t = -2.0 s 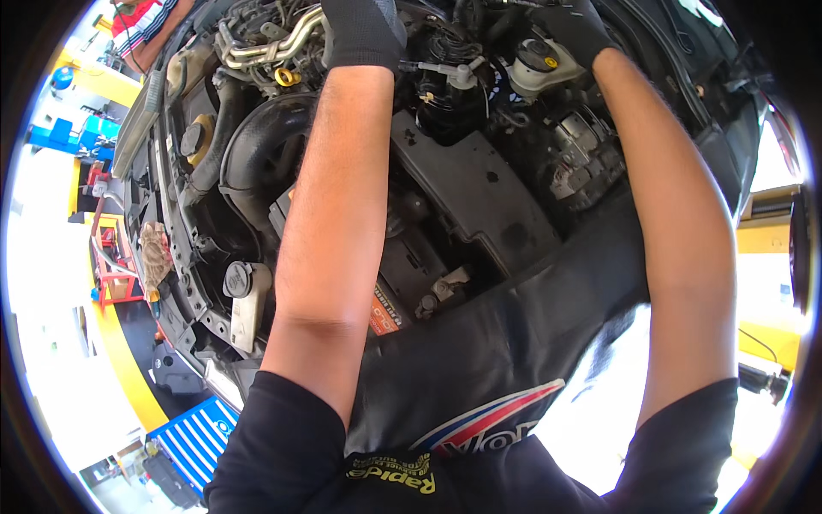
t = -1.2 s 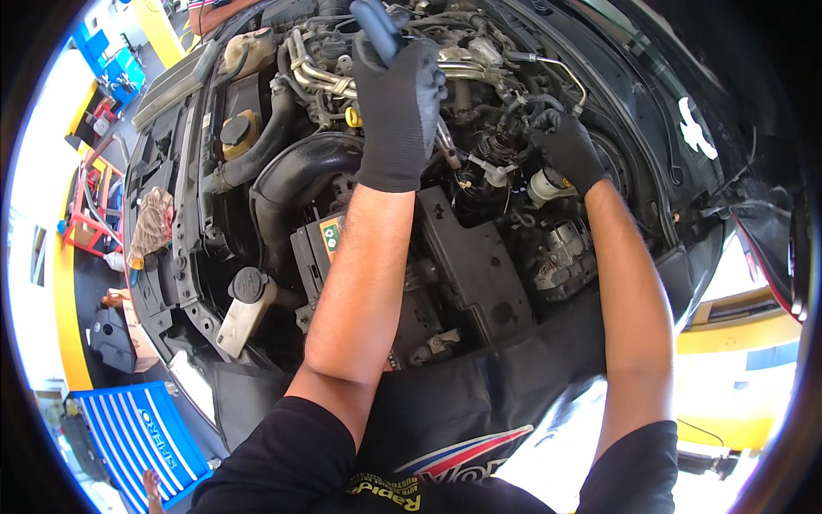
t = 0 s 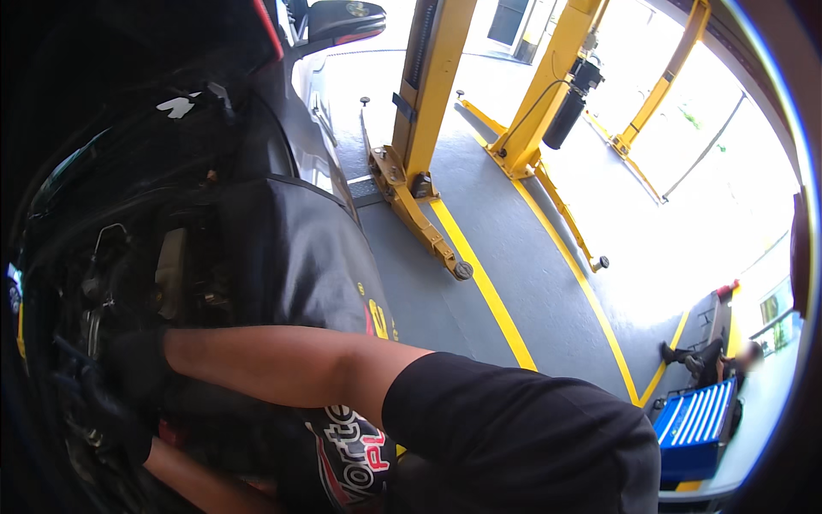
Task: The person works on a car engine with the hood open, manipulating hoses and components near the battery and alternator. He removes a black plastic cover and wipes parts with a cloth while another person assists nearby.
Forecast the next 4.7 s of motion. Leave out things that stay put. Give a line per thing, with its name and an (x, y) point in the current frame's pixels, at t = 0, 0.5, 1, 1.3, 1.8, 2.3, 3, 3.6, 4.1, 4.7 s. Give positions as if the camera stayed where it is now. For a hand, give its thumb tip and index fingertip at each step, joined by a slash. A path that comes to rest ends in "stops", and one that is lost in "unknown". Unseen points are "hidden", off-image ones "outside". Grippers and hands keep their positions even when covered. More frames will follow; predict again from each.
blue-handled pliers: (115, 400) (114, 391) (113, 381) (122, 377) hidden hidden hidden (116, 348) (123, 337) (124, 343)
left hand: (86, 379)/(74, 366) (109, 390)/(93, 365) (137, 403)/(139, 405) (133, 381)/(140, 378) (134, 376)/(132, 373) (142, 370)/(141, 368) (149, 372)/(148, 371) (128, 390)/(103, 355) (148, 366)/(138, 366) (148, 373)/(131, 371)
right hand: (129, 392)/(116, 383) (104, 357)/(90, 339) (105, 347)/(88, 331) (98, 267)/(94, 265) (101, 276)/(91, 274) (121, 326)/(111, 337) (127, 348)/(126, 359) (117, 319)/(111, 314) (123, 305)/(116, 304) (121, 302)/(117, 303)

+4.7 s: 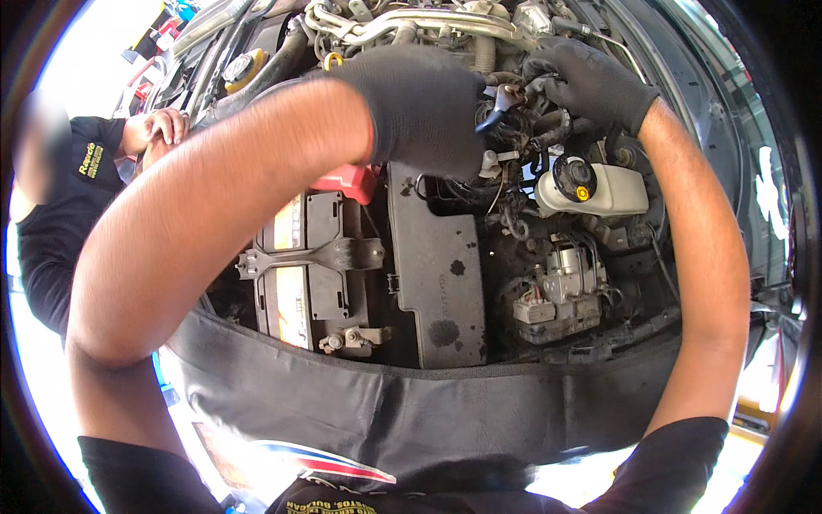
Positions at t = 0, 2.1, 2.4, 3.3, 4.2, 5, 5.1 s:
blue-handled pliers: (498, 105) (507, 110) (480, 80) (518, 110) hidden (511, 72) (499, 60)
left hand: (457, 159)/(449, 110) (456, 183)/(446, 99) (418, 115)/(458, 67) (496, 151)/(450, 130) (509, 130)/(476, 112) (448, 105)/(458, 90) (476, 86)/(457, 60)
right hand: (544, 84)/(537, 73) (540, 86)/(529, 74) (541, 87)/(535, 80) (544, 79)/(533, 74) (562, 85)/(537, 72) (582, 65)/(561, 51) (586, 59)/(562, 46)

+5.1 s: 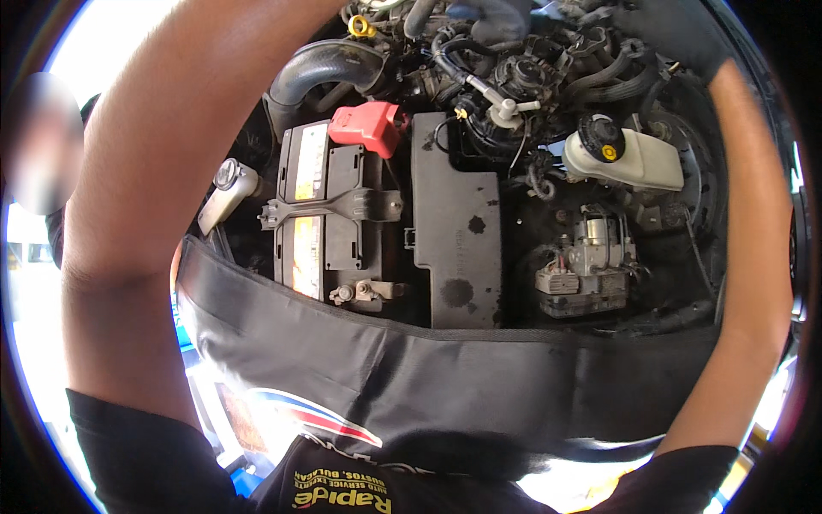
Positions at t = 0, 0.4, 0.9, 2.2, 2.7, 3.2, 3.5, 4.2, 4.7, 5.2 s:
blue-handled pliers: (514, 13) (528, 38) (350, 79) (345, 267) (337, 270) (337, 274) stops
left hand: (490, 35)/(474, 15) (499, 71)/(475, 29) (298, 139)/(340, 102) (308, 289)/(312, 243) (316, 292)/(318, 235) (314, 270)/(316, 218) (312, 267)/(313, 215) (313, 271)/(314, 219) (304, 266)/(307, 218) (302, 249)/(292, 171)
right hand: (611, 20)/(586, 8) (586, 36)/(572, 20) (584, 19)/(576, 1) (583, 35)/(574, 6) (601, 35)/(595, 8) (598, 45)/(587, 23) (592, 44)/(570, 18) (607, 54)/(590, 37) (565, 8)/outside outside

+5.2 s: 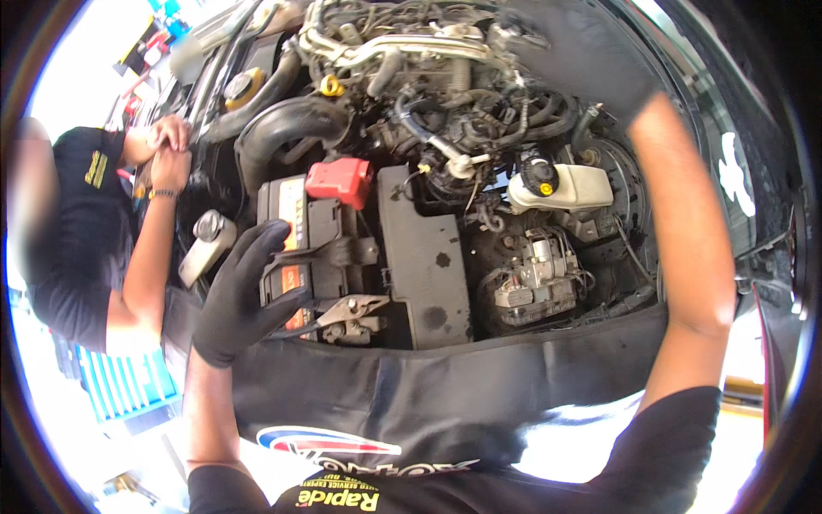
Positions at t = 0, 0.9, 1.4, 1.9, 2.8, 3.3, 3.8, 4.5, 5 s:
left hand: (295, 295)/(283, 225) (300, 318)/(296, 258) (327, 311)/(339, 255) (471, 236)/(466, 224) (486, 222)/(465, 211) (470, 234)/(454, 222) (480, 221)/(474, 209) (466, 208)/(472, 195) (466, 225)/(463, 213)
right hand: (515, 56)/(509, 31) (526, 256)/(523, 249) (542, 239)/(528, 232) (654, 150)/(649, 135) (595, 153)/(587, 140) (582, 151)/(573, 138) (576, 149)/(566, 137) (572, 151)/(561, 142) (567, 158)/(555, 149)

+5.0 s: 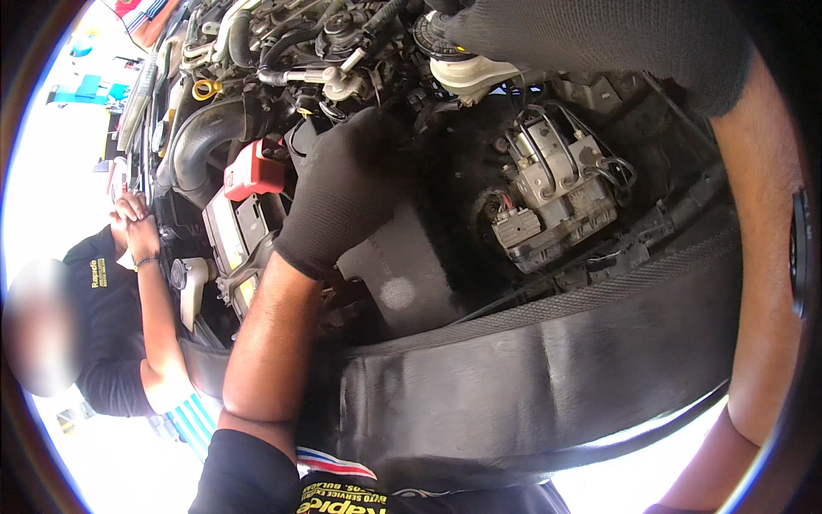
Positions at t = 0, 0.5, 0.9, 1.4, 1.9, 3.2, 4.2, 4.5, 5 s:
left hand: (407, 152)/(399, 137) (387, 160)/(384, 148) (389, 145)/(392, 135) (364, 159)/(388, 142) (377, 174)/(389, 144) (464, 231)/(472, 190) (480, 235)/(475, 199) (484, 236)/(481, 209) (479, 252)/(464, 176)
right hand: outside outside outside outside outside (478, 140)/(479, 113) (478, 80)/(452, 57) (466, 81)/(436, 55) (477, 165)/(482, 157)

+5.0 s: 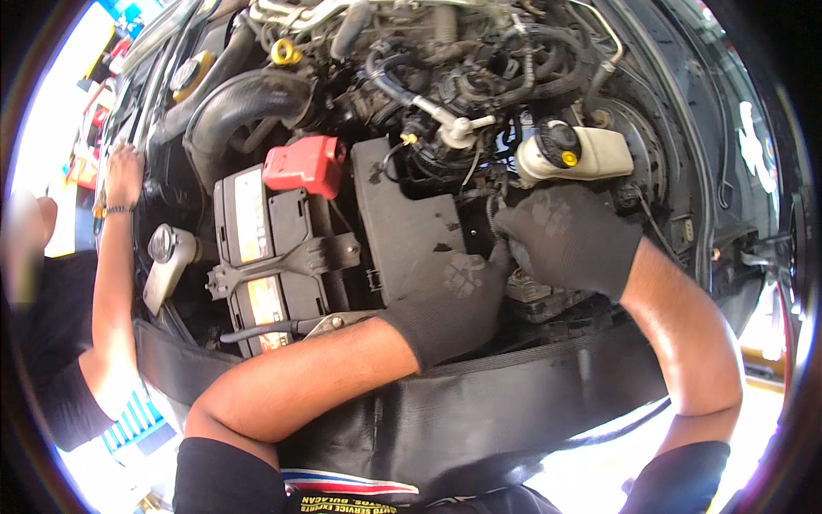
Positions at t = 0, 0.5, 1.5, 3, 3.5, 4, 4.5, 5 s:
black fuel filter assembly with hoses: (452, 135) (452, 135) (447, 127) (453, 129) (457, 99) (470, 104) (478, 81) (426, 69)
left hand: (497, 301)/(497, 238) (501, 295)/(502, 233) (404, 152)/(400, 134) (434, 166)/(412, 122) (454, 152)/(424, 96) (464, 152)/(435, 86) (469, 132)/(430, 69) (414, 96)/(386, 43)
right hand: (522, 235)/(524, 230) (565, 108)/(561, 93) (497, 86)/(472, 80) (485, 72)/(460, 75) (486, 57)/(465, 65) (517, 40)/(503, 27) (520, 28)/(513, 27) outside

